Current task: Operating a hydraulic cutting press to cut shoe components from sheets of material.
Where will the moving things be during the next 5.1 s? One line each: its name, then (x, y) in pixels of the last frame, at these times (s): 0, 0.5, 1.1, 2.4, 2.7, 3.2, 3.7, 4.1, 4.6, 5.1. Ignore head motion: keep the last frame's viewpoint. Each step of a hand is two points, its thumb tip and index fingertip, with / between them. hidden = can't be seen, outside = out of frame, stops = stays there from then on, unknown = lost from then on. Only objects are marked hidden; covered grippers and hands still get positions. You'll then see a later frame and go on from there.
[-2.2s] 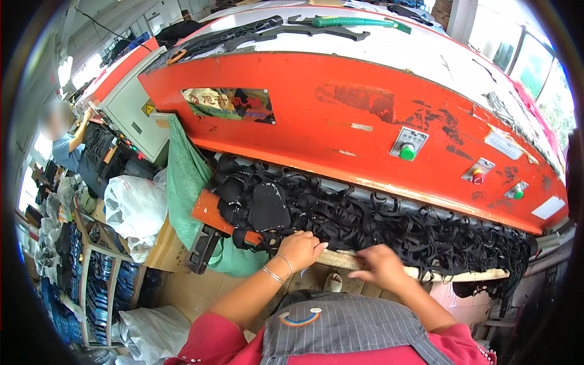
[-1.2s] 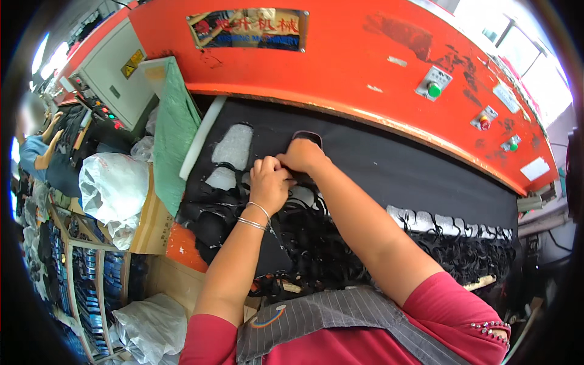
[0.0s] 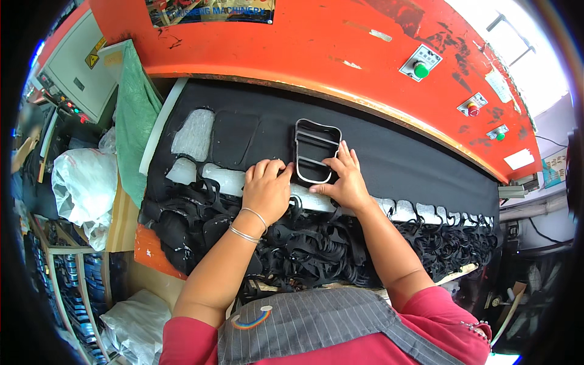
metal cutting die: (317, 152) (321, 159) hidden (315, 166) (306, 162) (345, 141) (349, 163) (356, 164) (359, 164) (362, 164)
sliding press table covered with black fabric: (315, 201) (341, 218) (330, 203) (330, 203) (330, 203) (330, 203) (330, 203) (355, 210) (425, 246) (396, 241)
left hand: (287, 183)/(291, 166) (284, 171)/(287, 157) (473, 181)/(449, 188) (321, 194)/(315, 187) (313, 185)/(306, 184) (322, 192)/(319, 175) (318, 193)/(322, 179) (318, 191)/(323, 178) (459, 167)/(454, 170) (353, 264)/(341, 264)
right hand: (312, 190)/(326, 160) (332, 196)/(351, 145) (540, 190)/(542, 190) (307, 157)/(290, 150) (296, 157)/(280, 150) (353, 139)/(357, 129) (347, 195)/(357, 170) (347, 193)/(360, 165) (529, 177)/(531, 178) (375, 280)/(384, 263)

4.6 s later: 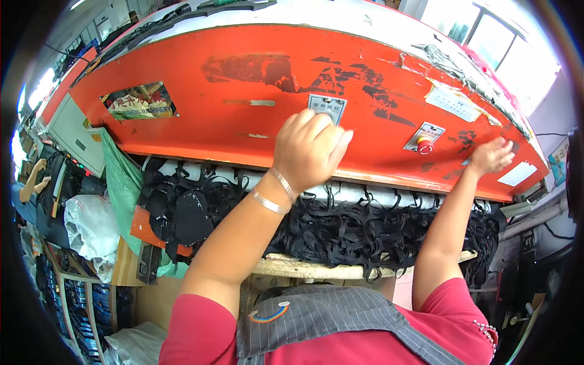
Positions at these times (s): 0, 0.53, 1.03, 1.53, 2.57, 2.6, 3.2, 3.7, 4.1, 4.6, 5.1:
metal cutting die: (280, 161) (282, 161) (284, 160) (284, 164) (325, 170) (322, 170) (320, 177) (320, 177) (320, 177) (320, 177) (313, 184)
sliding press table covered with black fabric: (319, 224) (314, 229) (302, 209) (297, 210) (297, 210) (297, 210) (321, 222) (358, 232) (354, 232) (332, 219) (323, 215)
left hand: (343, 134)/(336, 138) (282, 255)/(274, 257) (286, 255)/(272, 255) (275, 197)/(273, 192) (300, 203)/(303, 189) (300, 203)/(303, 190) (296, 204)/(297, 186) (345, 135)/(333, 149) (324, 267)/(313, 272) (317, 267)/(310, 272) (317, 202)/(312, 198)
right hand: (503, 137)/(513, 141) (307, 275)/(315, 256) (299, 270)/(304, 259) (262, 178)/(278, 179) (320, 204)/(332, 181) (318, 203)/(330, 180) (322, 202)/(336, 171) (509, 137)/(518, 139) (354, 294)/(349, 267) (342, 284)/(343, 274) (310, 178)/(294, 174)

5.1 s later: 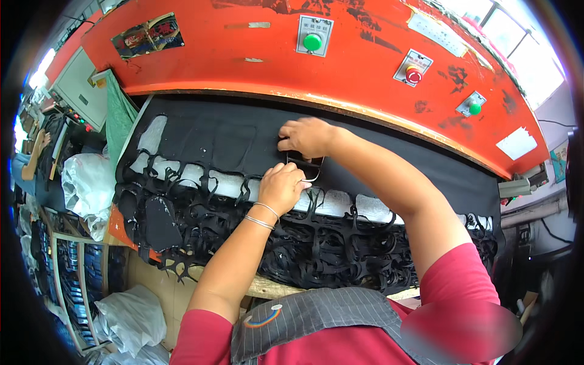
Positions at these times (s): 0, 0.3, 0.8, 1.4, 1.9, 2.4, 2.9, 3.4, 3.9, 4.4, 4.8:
metal cutting die: (304, 162) (315, 147) (348, 159) (345, 165) (346, 166) (347, 167) (348, 169) (344, 141) (374, 142) (380, 159) (390, 166)
sliding press table covered with black fabric: (306, 203) (306, 203) (306, 203) (326, 206) (342, 268) (318, 220) (316, 196) (315, 202) stops
left hand: (306, 183)/(301, 179) (319, 168)/(292, 143) (316, 189)/(320, 174) (314, 188)/(317, 173) (312, 133)/(302, 141) (307, 288)/(301, 284) (314, 270)/(302, 269) (334, 167)/(330, 163) (349, 180)/(345, 165) (359, 192)/(359, 173) (351, 178)/(348, 156)
right hand: (303, 156)/(284, 150) (309, 130)/(304, 124) (352, 185)/(364, 154) (343, 193)/(358, 167) (531, 168)/(543, 170) (317, 301)/(324, 288) (326, 280)/(333, 265) (321, 139)/(326, 149) (389, 161)/(389, 154) (372, 194)/(385, 167) (409, 170)/(432, 144)

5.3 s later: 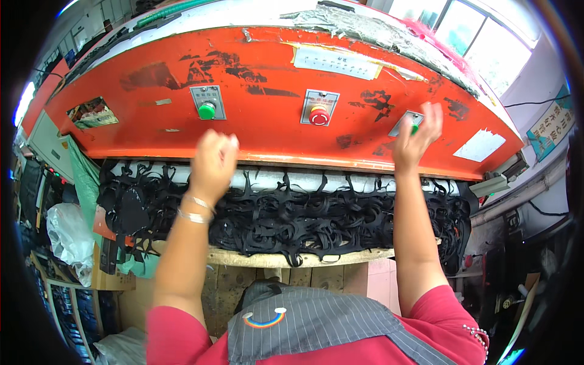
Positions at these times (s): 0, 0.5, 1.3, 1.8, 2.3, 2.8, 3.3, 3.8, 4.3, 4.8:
metal cutting die: hidden hidden (301, 154) (332, 153) (330, 155) (333, 171) (333, 171) (333, 171) (329, 149) (334, 151)
sliding press table covered with black fabric: (283, 217) (287, 217) (293, 187) (293, 187) (297, 189) (301, 212) (305, 227) (316, 217) (326, 190) (326, 190)
left hand: (233, 141)/(228, 153) (285, 254)/(279, 256) (304, 166)/(300, 165) (312, 178)/(311, 166) (308, 179)/(312, 169) (201, 118)/(204, 120) (310, 259)/(303, 256) (321, 252)/(308, 254) (325, 176)/(320, 170) (337, 162)/(322, 147)
right hand: (403, 117)/(421, 104) (314, 266)/(311, 250) (289, 148)/(278, 149) (339, 155)/(343, 147) (333, 181)/(341, 162) (418, 108)/(436, 98) (331, 272)/(341, 254) (340, 268)/(341, 256) (310, 158)/(317, 158) (314, 143)/(319, 156)

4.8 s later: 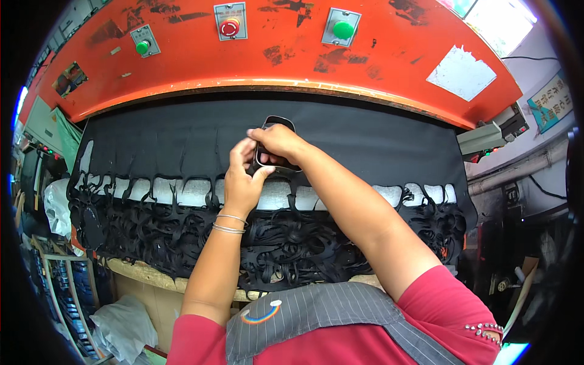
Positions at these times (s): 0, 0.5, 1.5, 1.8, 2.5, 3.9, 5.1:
metal cutting die: (277, 143) (317, 151) (326, 188) (326, 188) (326, 188) (360, 147) hidden
left hand: (272, 165)/(253, 142) (286, 191)/(293, 173) (71, 133)/(78, 133) (158, 174)/(158, 185) (311, 287)/(311, 271) (329, 188)/(331, 172) (257, 242)/(254, 238)
right hand: (247, 135)/(257, 151) (329, 188)/(328, 161) (364, 109)/(393, 90) (341, 188)/(367, 173) (352, 279)/(354, 264) (359, 187)/(366, 158) (347, 272)/(366, 255)

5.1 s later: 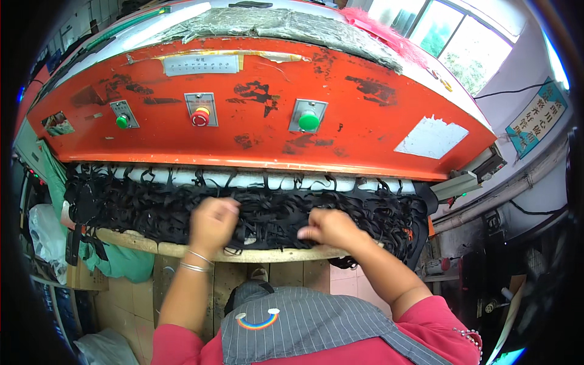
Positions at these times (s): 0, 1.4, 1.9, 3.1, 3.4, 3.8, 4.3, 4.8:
metal cutting die: hidden (313, 143) (335, 155) hidden hidden (342, 159) (337, 182) (338, 177)
sliding press table covered with black fabric: (246, 214) (246, 214) (246, 214) (246, 214) (259, 213) (270, 201) (278, 215) (278, 215)
left hand: (234, 208)/(233, 207) (308, 162)/(298, 148) (323, 176)/(322, 164) (139, 144)/(135, 136) (334, 252)/(332, 250) (332, 238)/(321, 244) (341, 199)/(336, 199) (341, 193)/(338, 193)
right hand: (299, 236)/(315, 227) (296, 132)/(299, 145) (336, 182)/(340, 160) (310, 160)/(326, 147) (342, 264)/(343, 246) (342, 257)/(342, 243) (330, 180)/(313, 179) (325, 176)/(317, 170)

